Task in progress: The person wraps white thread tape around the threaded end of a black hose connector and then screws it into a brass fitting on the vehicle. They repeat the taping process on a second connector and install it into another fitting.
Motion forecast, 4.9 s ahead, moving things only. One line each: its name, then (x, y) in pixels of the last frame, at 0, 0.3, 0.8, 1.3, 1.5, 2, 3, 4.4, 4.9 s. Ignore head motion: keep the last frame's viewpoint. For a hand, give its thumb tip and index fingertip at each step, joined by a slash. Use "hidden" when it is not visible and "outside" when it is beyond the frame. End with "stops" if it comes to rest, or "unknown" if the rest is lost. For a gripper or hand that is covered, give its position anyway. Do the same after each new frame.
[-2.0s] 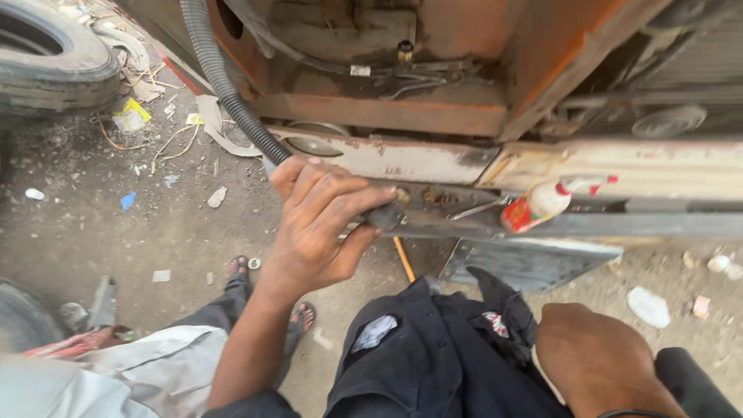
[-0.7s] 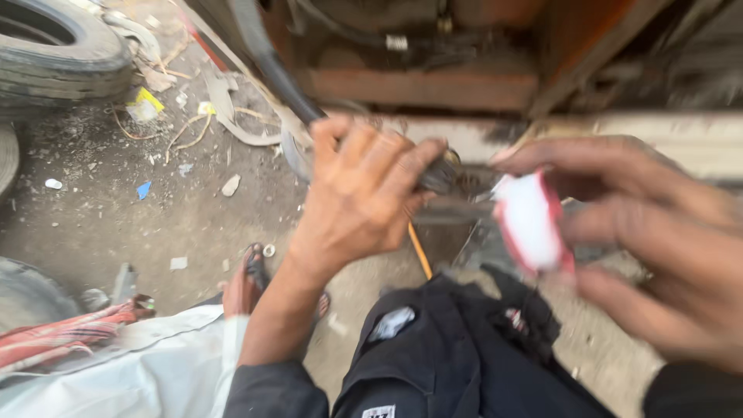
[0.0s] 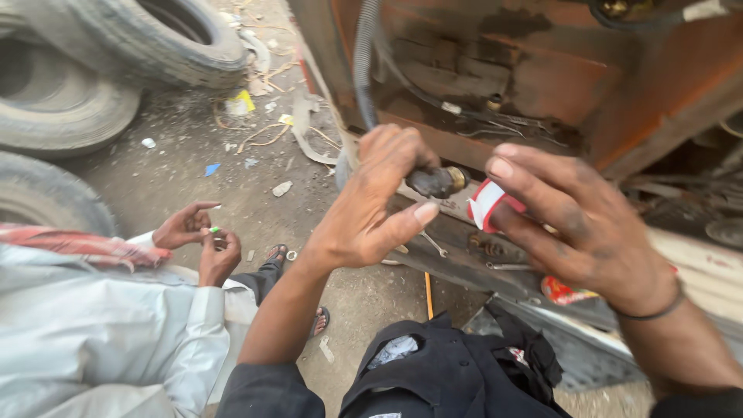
black connector on corrugated hose: (433, 182) (438, 194) (432, 188) (416, 189) (412, 189) (413, 193) (417, 202) (410, 183) (406, 182)
red spool of white thread tape: (492, 206) (490, 204) (482, 152) (450, 147) (443, 151) (436, 150) hidden (483, 160) (404, 127)
left hand: (429, 216)/(427, 173) (424, 202)/(423, 185) (418, 207)/(424, 179) (442, 223)/(423, 180) (446, 221)/(424, 176) (442, 218)/(438, 157) (443, 213)/(420, 169) (434, 204)/(420, 156) (403, 206)/(386, 177)
right hand: (509, 216)/(504, 210) (509, 193)/(510, 179) (482, 139)/(479, 133) (451, 141)/(450, 130) (454, 145)/(447, 133) (444, 146)/(438, 137) (419, 221)/(396, 182) (522, 140)/(458, 150) (421, 191)/(397, 117)

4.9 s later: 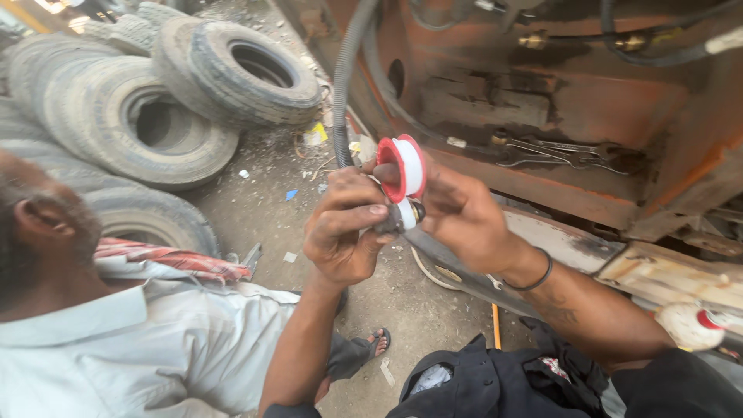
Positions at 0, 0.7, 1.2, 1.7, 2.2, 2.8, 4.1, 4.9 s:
black connector on corrugated hose: (397, 217) (387, 189) (418, 165) (422, 177) (425, 186) (418, 198) (416, 184) (413, 198)
red spool of white thread tape: (401, 168) (394, 158) (435, 205) (437, 239) (413, 145) (394, 148) (436, 220) (439, 203)
left hand: (394, 239)/(378, 213) (382, 203)/(374, 181) (416, 178)/(405, 162) (425, 194)/(411, 173) (426, 201)/(414, 179) (415, 213)/(411, 189) (417, 198)/(405, 179) (427, 206)/(417, 187)
right hand: (418, 224)/(393, 160) (401, 195)/(403, 176) (442, 219)/(434, 207) (441, 256)/(430, 251) (458, 135)/(403, 143) (399, 175)/(397, 156) (442, 237)/(434, 227) (451, 190)/(429, 208)

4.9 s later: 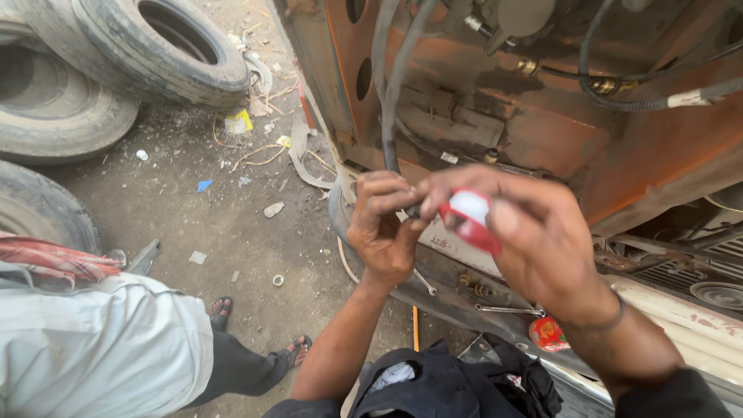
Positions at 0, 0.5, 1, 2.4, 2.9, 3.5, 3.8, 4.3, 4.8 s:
black connector on corrugated hose: (413, 208) (432, 197) (431, 212) (427, 203) (433, 207) (436, 221) (422, 216) (422, 204) (418, 217)
red spool of white thread tape: (472, 219) (470, 271) (483, 206) (444, 254) (469, 285) (448, 175) (420, 177) (425, 244) (468, 216)
left hand: (430, 218)/(417, 196) (435, 212)/(420, 186) (442, 222)/(425, 199) (427, 220)/(415, 195) (435, 225)/(421, 198) (439, 243)/(428, 214) (422, 236)/(410, 209) (424, 220)/(411, 197) (430, 231)/(416, 205)
right hand: (499, 208)/(452, 222) (500, 283)/(453, 270) (523, 203)/(457, 198) (456, 272)/(443, 272) (478, 300)/(462, 296) (500, 156)/(437, 165) (440, 228)/(422, 195) (434, 263)/(421, 256) (504, 204)/(446, 203)

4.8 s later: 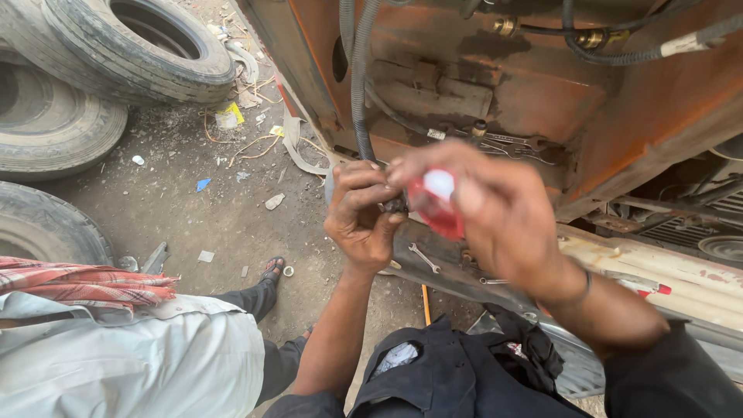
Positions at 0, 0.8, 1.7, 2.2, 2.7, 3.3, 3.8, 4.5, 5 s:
black connector on corrugated hose: (395, 203) (392, 192) (408, 195) (411, 197) (407, 207) (411, 201) (419, 222) (423, 238) (426, 237)
red spool of white thread tape: (438, 201) (411, 242) hidden hidden hidden hidden hidden hidden hidden
left hand: (407, 217)/(393, 191) (394, 213)/(379, 184) (406, 215)/(396, 188) (419, 219)/(405, 191) (405, 226)/(396, 199) (410, 222)/(401, 195) (428, 241)/(418, 215) (418, 252)/(414, 234) (424, 252)/(417, 234)
right hand: (471, 186)/(417, 188) (427, 275)/(405, 243) (412, 209)/(405, 201) (443, 238)/(449, 223) (413, 187)/(404, 186) (431, 221)/(436, 212) (440, 218)/(444, 206) (463, 199)/(438, 193) (430, 254)/(420, 213)

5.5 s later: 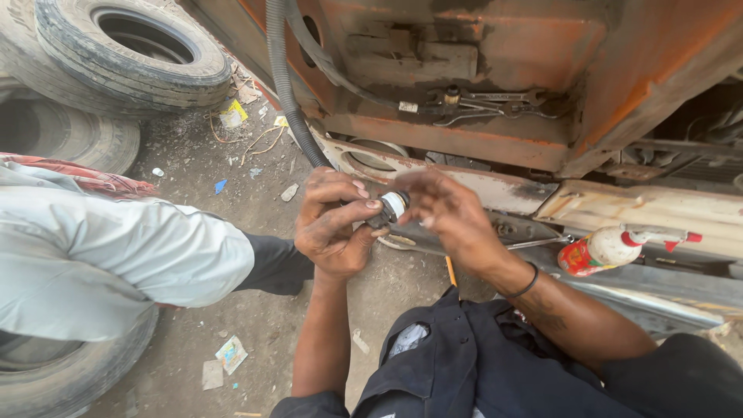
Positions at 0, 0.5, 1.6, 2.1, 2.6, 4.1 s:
black connector on corrugated hose: (388, 208) (389, 208) (389, 210) (388, 217) (385, 220) (417, 216)
left hand: (391, 233)/(376, 207) (386, 229)/(374, 204) (393, 235)/(376, 208) (393, 239)/(381, 213) (383, 242)/(375, 215) (410, 242)/(404, 220)
right hand: (424, 216)/(404, 179) (401, 210)/(389, 198) (412, 232)/(409, 221) (409, 217)/(414, 205) (400, 205)/(396, 198) (415, 179)/(404, 214)

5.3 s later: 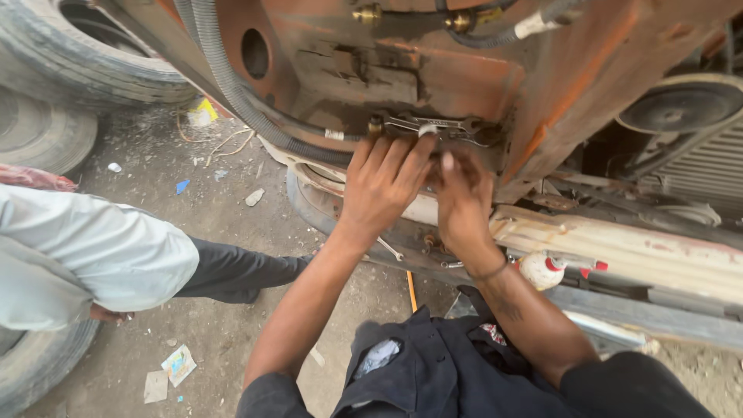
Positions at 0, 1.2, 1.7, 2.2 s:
black connector on corrugated hose: (426, 136) (370, 36) (342, 36) (328, 31)
left hand: (427, 159)/(425, 129) (383, 54)/(373, 49) (354, 44)/(338, 15) (346, 43)/outside

